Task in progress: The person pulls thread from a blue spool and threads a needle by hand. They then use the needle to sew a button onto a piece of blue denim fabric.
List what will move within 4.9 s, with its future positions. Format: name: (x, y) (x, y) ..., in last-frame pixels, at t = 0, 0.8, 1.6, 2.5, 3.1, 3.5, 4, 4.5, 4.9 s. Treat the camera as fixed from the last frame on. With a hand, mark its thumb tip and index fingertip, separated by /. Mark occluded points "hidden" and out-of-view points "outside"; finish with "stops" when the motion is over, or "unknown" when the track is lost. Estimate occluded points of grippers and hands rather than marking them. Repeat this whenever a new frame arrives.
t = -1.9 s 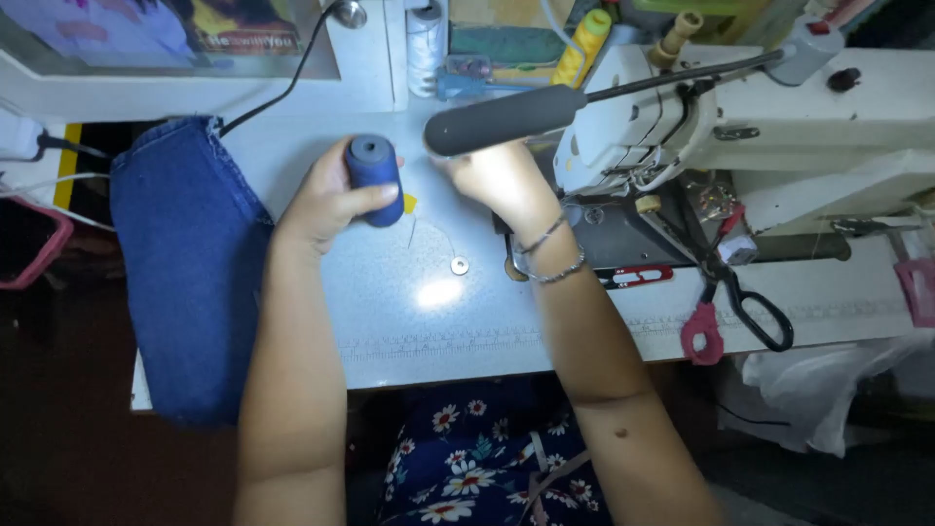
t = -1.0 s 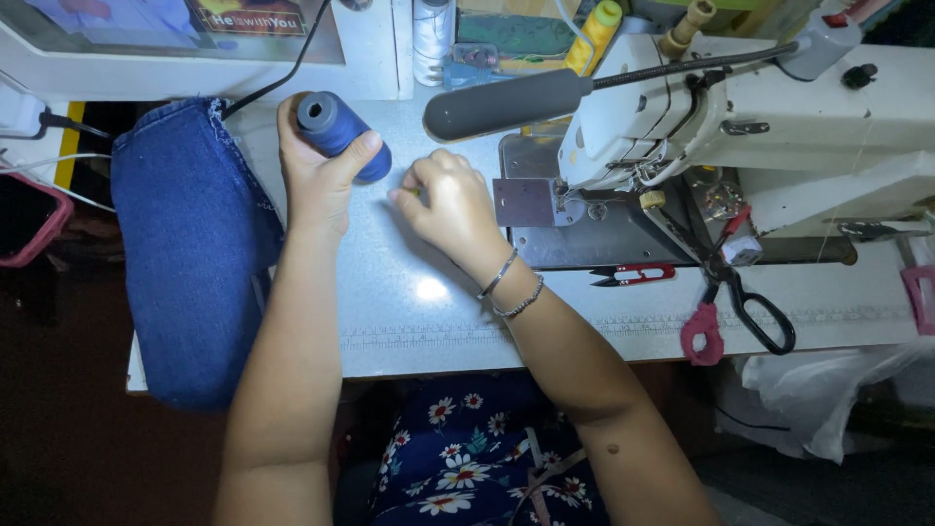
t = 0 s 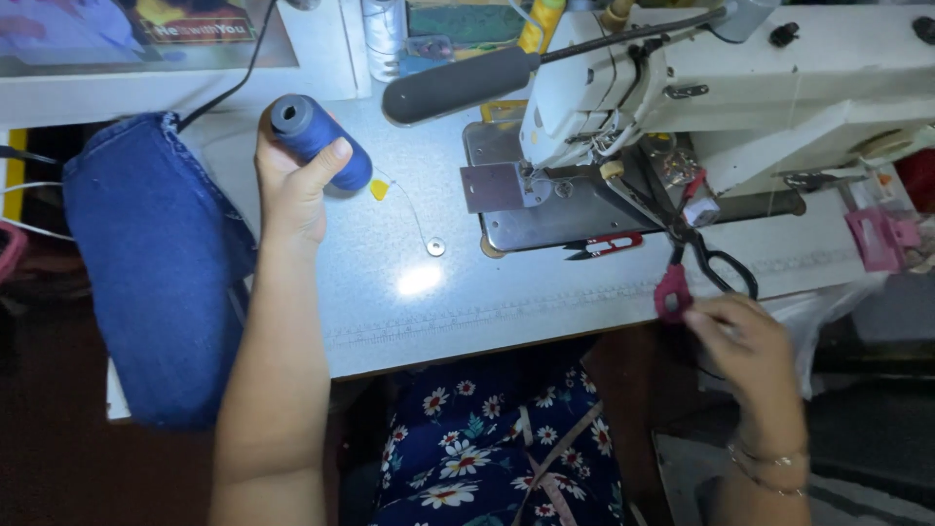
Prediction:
blue thread spool: (321, 143) (347, 153) (350, 116) (394, 134) (390, 125) (392, 149) (361, 138) (313, 128) (303, 123)
left hand: (356, 138)/(307, 114) (396, 171)/(346, 106) (357, 136)/(260, 85) (324, 126)/(337, 142) (387, 148)/(386, 157) (368, 143)/(377, 126) (400, 157)/(345, 98) (352, 138)/(291, 89) (345, 139)/(277, 92)
right hand: (688, 317)/(690, 315) (450, 222)/(435, 185) (397, 115)/(406, 90) (392, 131)/(402, 113) (369, 112)/(375, 109) (404, 111)/(403, 133) (435, 100)/(421, 120) (585, 105)/(578, 125) (473, 176)/(476, 206)

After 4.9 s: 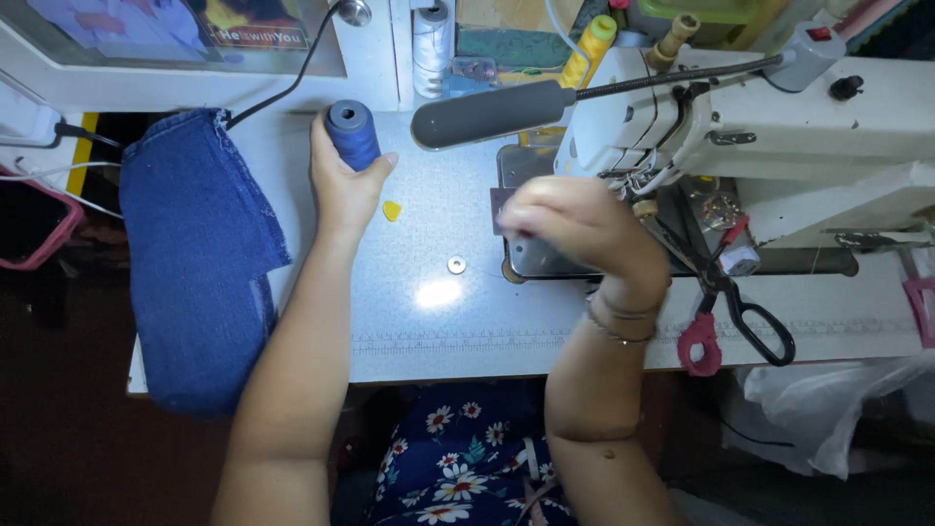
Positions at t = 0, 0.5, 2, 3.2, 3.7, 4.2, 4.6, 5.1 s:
blue thread spool: (354, 136) (378, 140) (379, 143) (377, 141) (368, 133) (394, 144) (386, 146) (352, 135)
left hand: (392, 155)/(334, 104) (392, 151)/(370, 108) (362, 153)/(368, 114) (392, 149)/(362, 104) (387, 158)/(345, 108) (378, 157)/(379, 112) (367, 152)/(366, 106) (367, 132)/(337, 105)
right hand: (514, 207)/(512, 237) (426, 170)/(419, 137) (481, 182)/(489, 186) (503, 155)/(517, 144) (778, 318)/(764, 324) (413, 192)/(419, 159) (449, 191)/(454, 203) (599, 256)/(575, 267)

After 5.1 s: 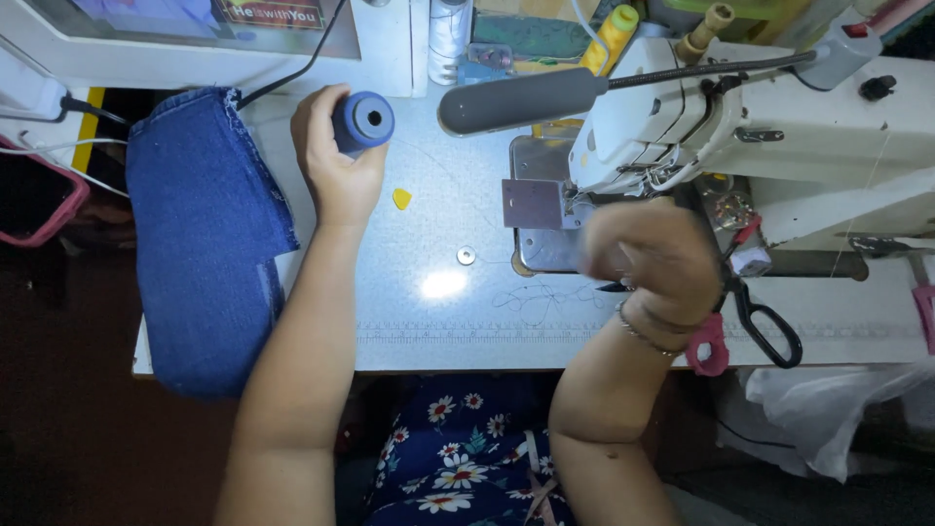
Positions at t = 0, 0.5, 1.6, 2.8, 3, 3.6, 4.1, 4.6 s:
blue thread spool: (362, 123) (408, 147) (369, 129) (374, 128) (356, 123) (429, 212) (418, 251) (421, 98)
left hand: (378, 119)/(348, 91) (409, 135)/(395, 110) (383, 119)/(357, 92) (409, 139)/(376, 101) (360, 106)/(353, 101) (426, 211)/(465, 184) (414, 294)/(448, 217) (453, 136)/(421, 72)
right hand: (616, 258)/(589, 268) (427, 189)/(430, 189) (515, 200)/(549, 224) (435, 196)/(439, 215) (444, 201)/(440, 215) (505, 163)/(503, 173) (623, 182)/(605, 194) (656, 280)/(642, 288)

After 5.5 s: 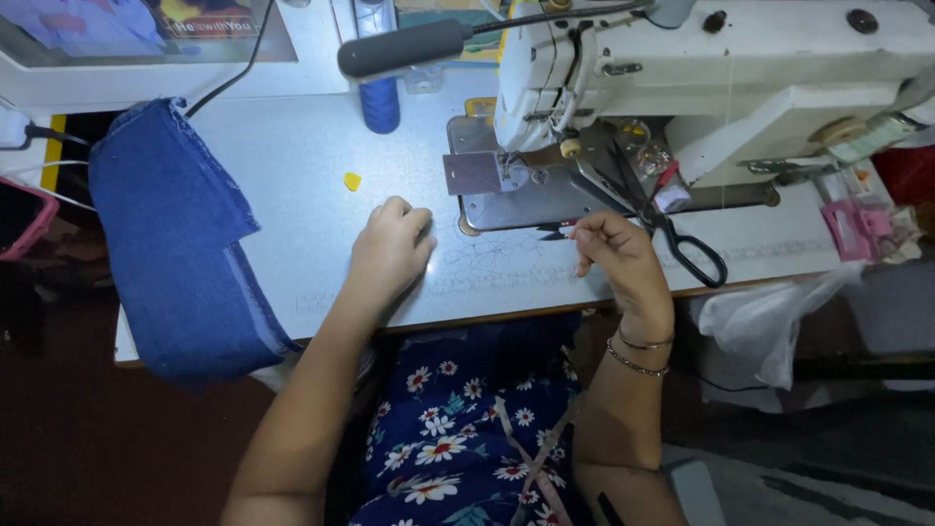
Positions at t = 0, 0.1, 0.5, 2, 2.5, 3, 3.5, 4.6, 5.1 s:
small metal bobbin: (384, 230) (382, 231) (367, 237) (425, 240) (419, 166) (411, 116) (416, 123) (422, 160) (445, 200)
left hand: (429, 243)/(428, 224) (422, 238)/(423, 228) (364, 238)/(361, 232) (423, 240)/(410, 207) (416, 169)/(390, 116) (409, 149)/(416, 132) (421, 167)/(424, 176) (417, 174)/(420, 187) (428, 183)/(431, 201)
right hand: (579, 231)/(571, 234) (589, 235)/(582, 235) (615, 249)/(610, 243) (446, 252)/(432, 223) (418, 171)/(407, 160) (422, 135)/(420, 116) (427, 139)/(426, 123) (433, 183)/(429, 177) (444, 221)/(439, 206)

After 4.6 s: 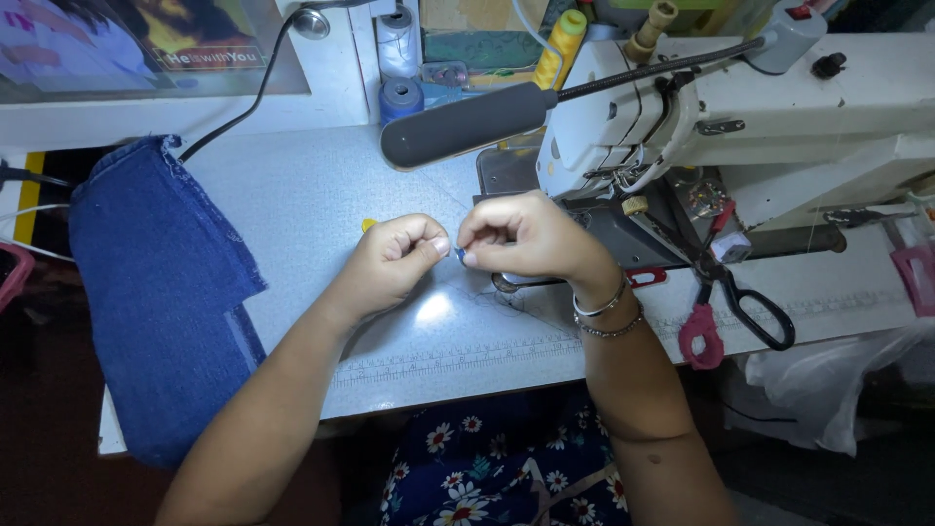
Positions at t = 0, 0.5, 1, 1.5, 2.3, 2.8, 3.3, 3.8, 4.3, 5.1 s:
small metal bobbin: (462, 256) (491, 313) outside outside outside outside outside outside outside outside
left hand: (443, 240)/(447, 255) (461, 265)/(464, 284) outside outside outside outside outside outside outside outside
right hand: (464, 257)/(460, 250) (485, 322)/(479, 306) outside outside outside outside outside outside outside outside

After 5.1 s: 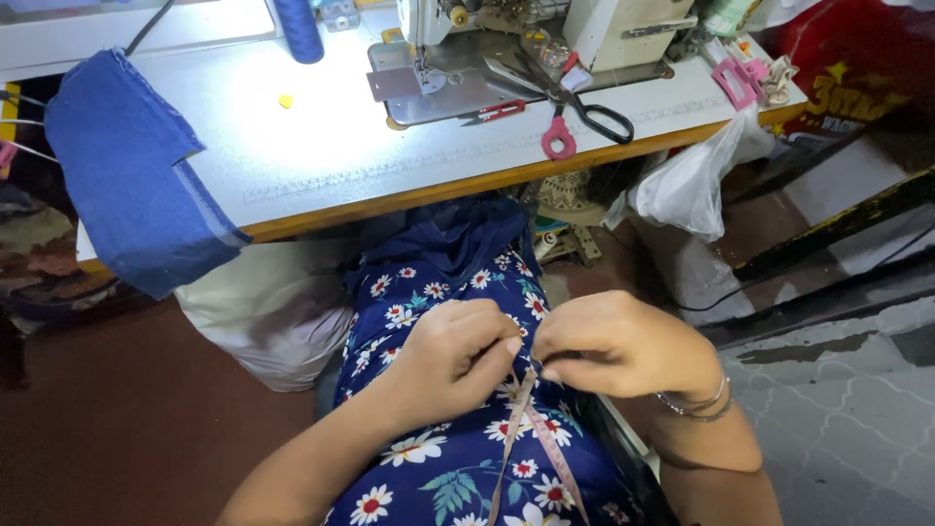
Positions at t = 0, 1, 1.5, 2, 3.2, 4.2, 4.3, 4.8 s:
small metal bobbin: (536, 365) (529, 319) (523, 297) (513, 294) (492, 325) (519, 388) (500, 355) (499, 323)
left hand: (518, 337)/(518, 356) (524, 355)/(514, 375) (523, 358)/(519, 376) (519, 355)/(517, 372) (491, 349)/(484, 359) (489, 349)/(485, 361) (491, 356)/(488, 364) (495, 359)/(480, 374)
right hand: (542, 370)/(535, 364) (529, 326)/(533, 327) (527, 306)/(529, 297) (521, 301)/(508, 297) (493, 331)/(487, 326) (523, 393)/(514, 381) (497, 365)/(498, 364) (503, 327)/(503, 319)

